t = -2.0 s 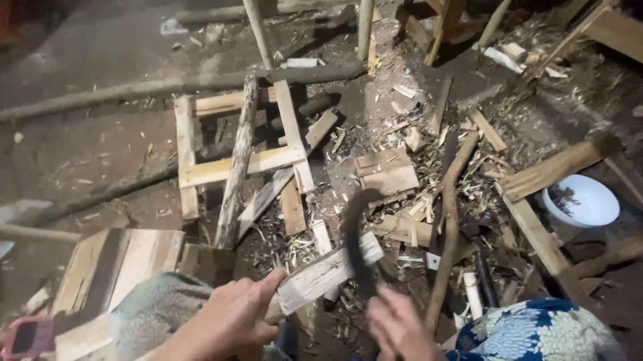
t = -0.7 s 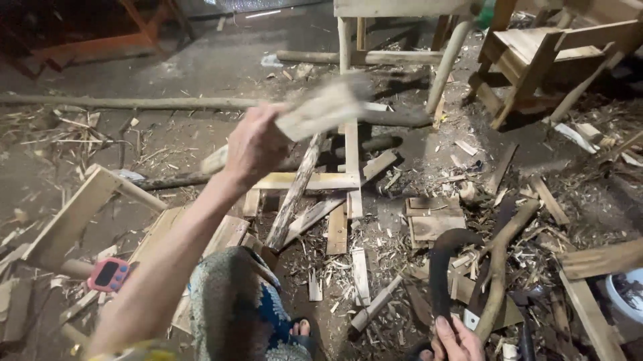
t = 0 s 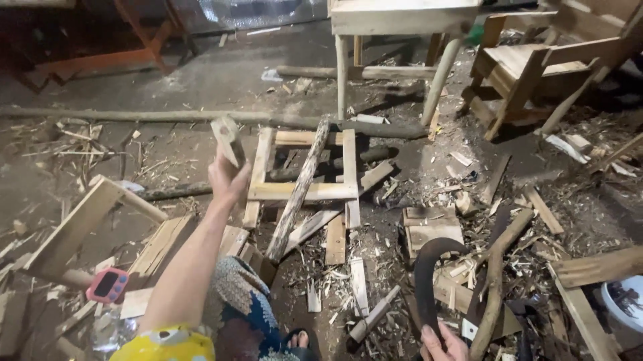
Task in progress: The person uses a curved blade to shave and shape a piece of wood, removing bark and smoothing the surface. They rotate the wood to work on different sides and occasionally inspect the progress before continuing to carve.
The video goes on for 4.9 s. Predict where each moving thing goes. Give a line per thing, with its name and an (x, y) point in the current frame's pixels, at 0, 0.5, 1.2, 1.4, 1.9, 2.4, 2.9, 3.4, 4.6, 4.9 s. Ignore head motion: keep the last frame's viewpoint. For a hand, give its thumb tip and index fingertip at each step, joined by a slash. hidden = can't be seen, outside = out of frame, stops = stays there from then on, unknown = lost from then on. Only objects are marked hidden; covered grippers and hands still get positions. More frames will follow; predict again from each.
curved billhook blade: (425, 281) (412, 279) (421, 283) (419, 283) (426, 283) (416, 282) (415, 281) (416, 280) (462, 280) (462, 290)
peeled wooden post with flat notch: (229, 145) (261, 131) (344, 170) (360, 177) (315, 158) (270, 152) (317, 165) (372, 169) (327, 209) (321, 246)
left hand: (244, 165)/(232, 148) (290, 139)/(269, 136) (349, 152)/(336, 136) (361, 162)/(364, 152) (328, 161)/(326, 150) (283, 151)/(277, 142) (316, 164)/(316, 152) (377, 200)/(375, 175) (339, 217)/(355, 197) (342, 258)/(358, 214)
right hand: (423, 327)/(420, 322) (410, 321)/(410, 330) (419, 326)/(422, 326) (417, 326)/(417, 337) (423, 329)/(435, 328) (413, 322)/(416, 338) (414, 322)/(415, 340) (416, 322)/(417, 343) (460, 329)/(451, 330) (466, 339)/(448, 320)

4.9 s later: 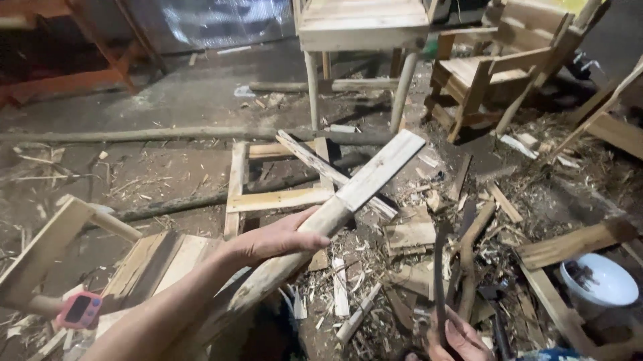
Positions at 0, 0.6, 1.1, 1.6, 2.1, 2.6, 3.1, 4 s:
curved billhook blade: (439, 276) (366, 250) (379, 247) (382, 245) (459, 244) (466, 253) (471, 257) (491, 276)
peeled wooden post with flat notch: (306, 239) (327, 279) (327, 287) (322, 286) (317, 293) (333, 242) (343, 189) (345, 190)
left hand: (327, 245)/(339, 209) (331, 307)/(346, 257) (321, 314)/(342, 266) (320, 315)/(340, 265) (318, 319)/(341, 275) (330, 275)/(355, 212) (369, 198)/(352, 157) (352, 183)/(350, 172)
right hand: (447, 320)/(429, 306) (381, 303)/(366, 297) (399, 299)/(383, 288) (400, 293)/(388, 286) (450, 283)/(445, 292) (464, 290)/(458, 305) (469, 296)/(466, 307) (487, 316)/(484, 329)

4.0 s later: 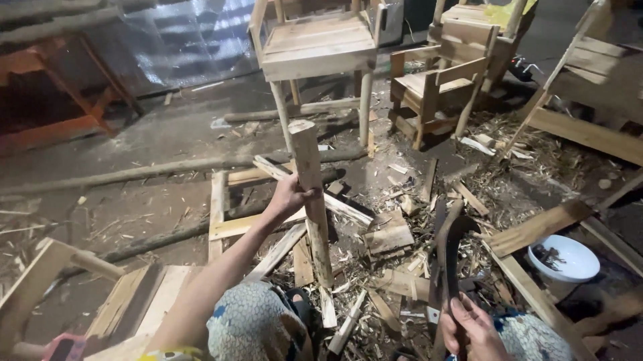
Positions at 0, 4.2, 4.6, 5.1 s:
curved billhook blade: (451, 261) (436, 276) (498, 244) hidden
peeled wooden post with flat notch: (313, 201) (265, 223) stops
peeled wooden post with dark speckles: (327, 201) (296, 209) (303, 210) (295, 213)
left hand: (319, 193)/(316, 184) (318, 244)/(313, 253) (319, 262)/(318, 268) (315, 263)/(314, 269)
right hand: (452, 298)/(452, 311) (501, 306)/(494, 305) (502, 278)/(488, 286) unknown

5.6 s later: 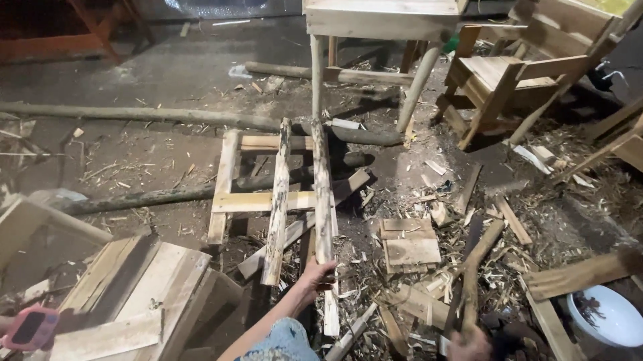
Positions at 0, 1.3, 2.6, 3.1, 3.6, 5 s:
peeled wooden post with flat notch: (278, 201) (329, 212) (403, 245) (376, 229) stops
peeled wooden post with dark speckles: (323, 201) (349, 206) (423, 249) (434, 237) (446, 226) (434, 224)
square wooden frame: (273, 180) (273, 180) (273, 180) (276, 184) (339, 239) (352, 261)
left hand: (344, 268)/(324, 255) (340, 244)/(323, 245) (367, 252)/(377, 242) (292, 216)/(297, 194) (333, 272)/(350, 260) (200, 193)/(181, 174)
right hand: (439, 318)/(445, 313) (348, 270)/(367, 264) (404, 321)/(404, 314) unknown

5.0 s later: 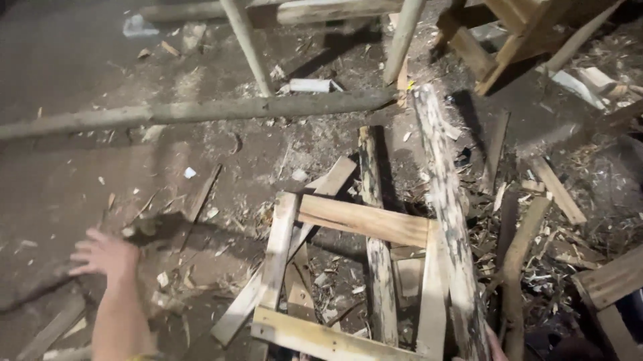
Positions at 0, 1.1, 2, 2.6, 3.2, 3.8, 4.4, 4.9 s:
peeled wooden post with flat notch: (378, 246) (378, 246) (378, 246) (377, 250) (376, 246) (381, 264) (383, 267) (384, 271)
peeled wooden post with dark speckles: (450, 221) (473, 276) (466, 285) (427, 263) (405, 255) (408, 275) (421, 274) (416, 287)
square wooden frame: (352, 286) (354, 296) (267, 237) stops
left hand: (127, 248)/(87, 233) outside (291, 285)/(303, 256) (400, 349)/(394, 318) (411, 342)/(381, 301) outside/(387, 331) outside/(367, 330) outside/(389, 344)
right hand: (453, 358)/(480, 317) outside outside outside/(425, 340) outside/(418, 318) outside/(425, 340) (433, 360)/(417, 349) outside/(416, 352)

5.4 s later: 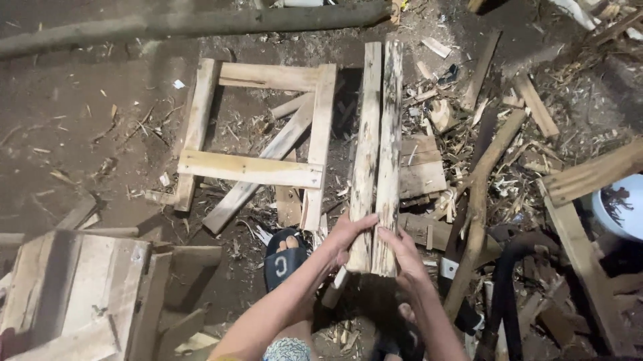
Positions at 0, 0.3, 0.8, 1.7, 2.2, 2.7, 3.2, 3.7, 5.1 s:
peeled wooden post with flat notch: (366, 158) (368, 156) (367, 153) (368, 143) (379, 155) (371, 164) (361, 170) (370, 166) (368, 165)
peeled wooden post with dark speckles: (389, 158) (390, 157) (389, 154) (392, 143) (394, 174) (380, 179) (367, 188) (373, 183) (373, 184)
forked brown branch: (478, 201) (478, 201) (478, 201) (478, 201) (478, 201) (478, 201) (506, 202) (508, 196) (508, 196)
left hand: (386, 216)/(371, 209) (376, 219)/(361, 210) (371, 215)/(358, 211) (373, 200)/(360, 151) (344, 209)/(369, 158) (325, 202)/(355, 161) (313, 197)/(349, 167) (324, 190)/(311, 158) (243, 168)/(240, 168)
right hand: (374, 233)/(377, 223) (393, 235)/(393, 229) (376, 239)/(387, 224) (331, 246)/(345, 221) (358, 245)/(368, 221) (459, 215)/(485, 196) (459, 197)/(535, 125) (454, 185)/(424, 148) (432, 200)/(426, 159)

